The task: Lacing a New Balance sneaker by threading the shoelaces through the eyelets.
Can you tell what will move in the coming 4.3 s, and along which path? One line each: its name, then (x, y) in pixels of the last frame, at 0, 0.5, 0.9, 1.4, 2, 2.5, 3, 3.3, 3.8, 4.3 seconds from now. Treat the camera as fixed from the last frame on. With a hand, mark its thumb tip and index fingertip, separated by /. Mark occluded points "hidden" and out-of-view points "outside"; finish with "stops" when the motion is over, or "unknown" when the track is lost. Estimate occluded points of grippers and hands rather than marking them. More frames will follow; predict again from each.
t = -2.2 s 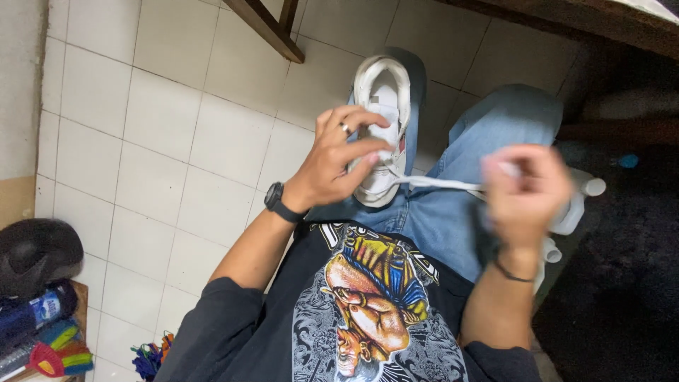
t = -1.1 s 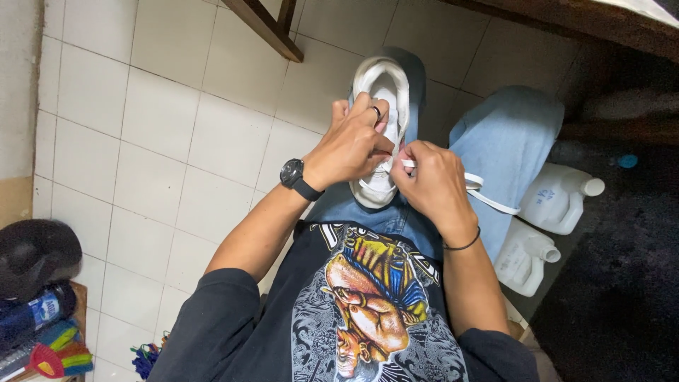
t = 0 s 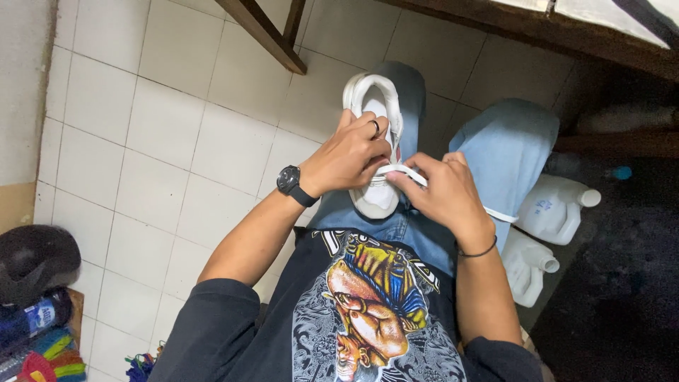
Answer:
white shoelace: (395, 172) (394, 175) (383, 173) (357, 156) (392, 173) (394, 180) (455, 219) (510, 211) (402, 172) (411, 175)
left hand: (386, 159)/(380, 158) (383, 165)/(380, 162) (372, 156)/(363, 155) (135, 83)/(145, 84) (382, 170)/(384, 160) (371, 135)/(370, 130) (443, 194)/(440, 221) (529, 213)/(531, 172) (358, 173)/(368, 148) (375, 179)/(392, 154)
right hand: (395, 180)/(406, 174) (398, 178)/(403, 183) (395, 178)/(405, 181) (392, 173)/(397, 174) (397, 172)/(398, 173) (389, 176)/(399, 164) (384, 197)/(387, 201) (391, 208)/(392, 210) (647, 277)/(600, 236) unknown

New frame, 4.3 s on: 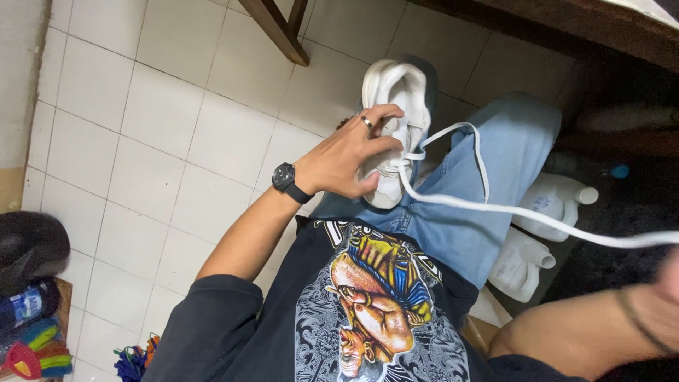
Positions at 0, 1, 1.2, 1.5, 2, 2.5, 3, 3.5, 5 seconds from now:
white New Balance sneaker: (393, 135) (414, 137) (415, 137) (416, 138) (403, 139) (393, 132) (379, 127) (421, 130) (389, 136)
white shoelace: (415, 172) (442, 180) (441, 178) (444, 177) (408, 169) (390, 163) (407, 152) (422, 158) (412, 170)
left hand: (381, 173)/(401, 148) (382, 205)/(436, 160) (384, 205)/(437, 161) (387, 205)/(437, 164) (393, 166)/(401, 156) (385, 186)/(382, 147) (371, 167)/(361, 142) (380, 162)/(376, 161) (380, 176)/(374, 162)

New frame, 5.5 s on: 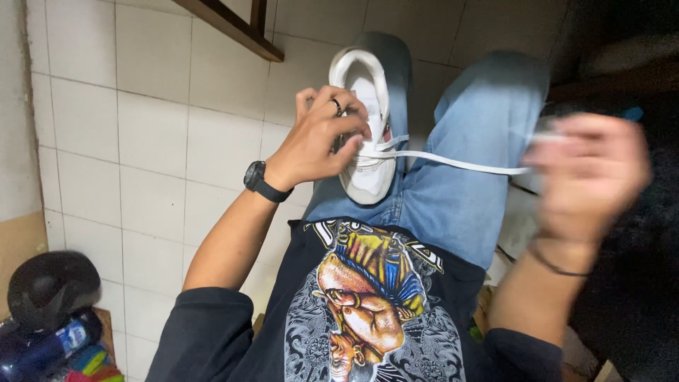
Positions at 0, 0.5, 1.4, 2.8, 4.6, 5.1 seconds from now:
white New Balance sneaker: (364, 126) (362, 128) (364, 126) (355, 134) (347, 132) (347, 130)
white shoelace: (398, 155) (382, 153) (366, 158) (345, 157) (374, 159) (360, 156)
left hand: (360, 141)/(360, 141) (371, 144)/(374, 141) (374, 134)/(371, 136) (303, 121)/(306, 115) (322, 138)/(334, 144) (315, 158)/(325, 156)
right hand: (544, 135)/(547, 137) (395, 145)/(397, 144) (371, 159)/(378, 158) (370, 163)/(392, 114) (574, 189)/(581, 192) (437, 156)/(438, 183)

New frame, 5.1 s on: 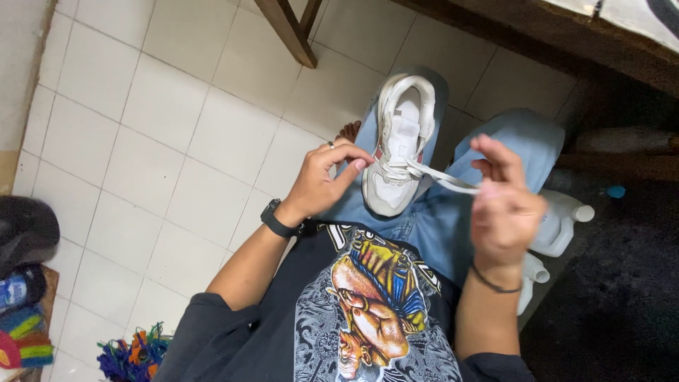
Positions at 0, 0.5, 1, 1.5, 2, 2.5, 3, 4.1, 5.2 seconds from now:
white New Balance sneaker: (398, 144) (400, 145) (399, 145) (395, 148) (399, 148) (405, 152) (402, 149) (402, 142) (383, 88)
white shoelace: (408, 170) (400, 170) (389, 172) (382, 171) (388, 172) (421, 170) (421, 163) (448, 159) (410, 133)
left hand: (364, 162)/(373, 163) (379, 165)/(385, 180) (369, 166)/(377, 169) (374, 160)/(371, 167) (401, 195)/(387, 157) (392, 192)/(390, 157) (399, 187)/(392, 147) (394, 124)/(391, 125) (352, 105)/(366, 87)
right hand: (483, 184)/(474, 208) (391, 181)/(390, 178) (375, 188)/(378, 183) (389, 160)/(392, 156) (401, 156)/(408, 161) (563, 160)/(549, 155) (527, 162)/(538, 179) (547, 169)/(560, 193) (515, 188)/(511, 204)

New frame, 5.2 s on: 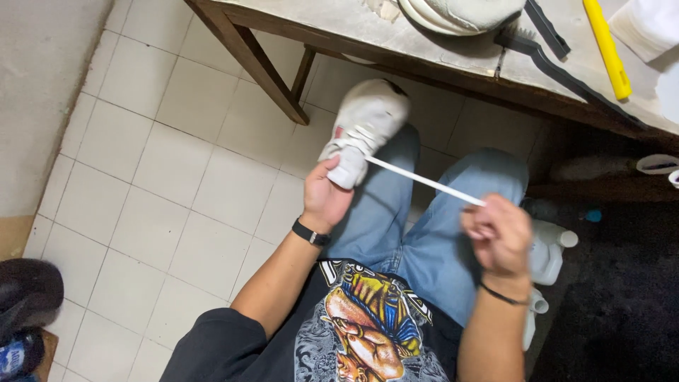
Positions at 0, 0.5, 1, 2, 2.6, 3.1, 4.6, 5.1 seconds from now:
white New Balance sneaker: (363, 132) (324, 130) (389, 149) (391, 160) (372, 193) (363, 193) (375, 192) (373, 192)
white shoelace: (387, 167) (359, 168) (398, 167) (401, 173) (375, 197) (387, 199) stops
left hand: (337, 147)/(349, 132) (315, 155)/(316, 135) (371, 175)/(368, 151) (382, 189)/(384, 204) (372, 172)/(362, 175) (368, 180)/(369, 178) (384, 193)/(384, 191) (386, 194)/(385, 190)
right hand: (482, 207)/(482, 221) (627, 216)/(598, 236) (402, 188)/(401, 187) (401, 181)/(405, 183) (423, 195)/(429, 180) (548, 203)/(536, 199) (400, 202)/(402, 193) (390, 207)/(399, 202)

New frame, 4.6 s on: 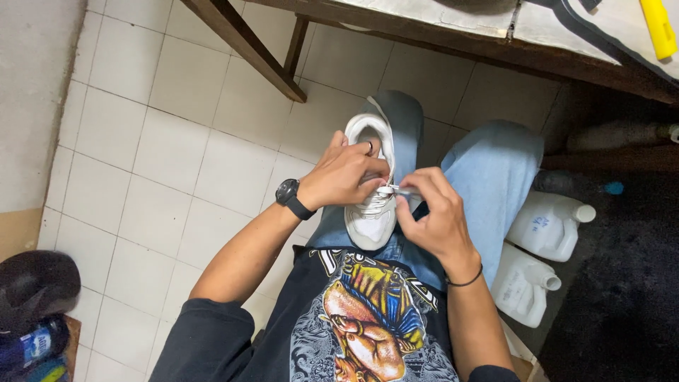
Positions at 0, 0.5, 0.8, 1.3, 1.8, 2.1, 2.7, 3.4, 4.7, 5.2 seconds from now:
white New Balance sneaker: (370, 183) (368, 183) (364, 183) (368, 183) (365, 175) (366, 184) (377, 177) (362, 160) (386, 174) (386, 175)
white shoelace: (384, 195) (382, 196) (375, 193) (360, 177) (412, 204) (401, 175) (396, 176) (407, 157) (402, 184) (398, 170)
left hand: (380, 183)/(380, 181) (381, 184)/(381, 180) (374, 179)/(367, 176) (189, 121)/(195, 127) (357, 224)/(372, 215) (384, 166)/(380, 151) (361, 145)/(362, 143) (351, 124)/(347, 132) (388, 186)/(394, 164) (396, 163)/(388, 164)
right hand: (397, 194)/(399, 184) (385, 199)/(395, 194) (381, 196)/(391, 193) (391, 192)/(397, 193) (366, 188)/(390, 174) (367, 193)/(402, 180) (438, 193)/(435, 212) outside (408, 183)/(401, 177) (393, 185)/(389, 183)

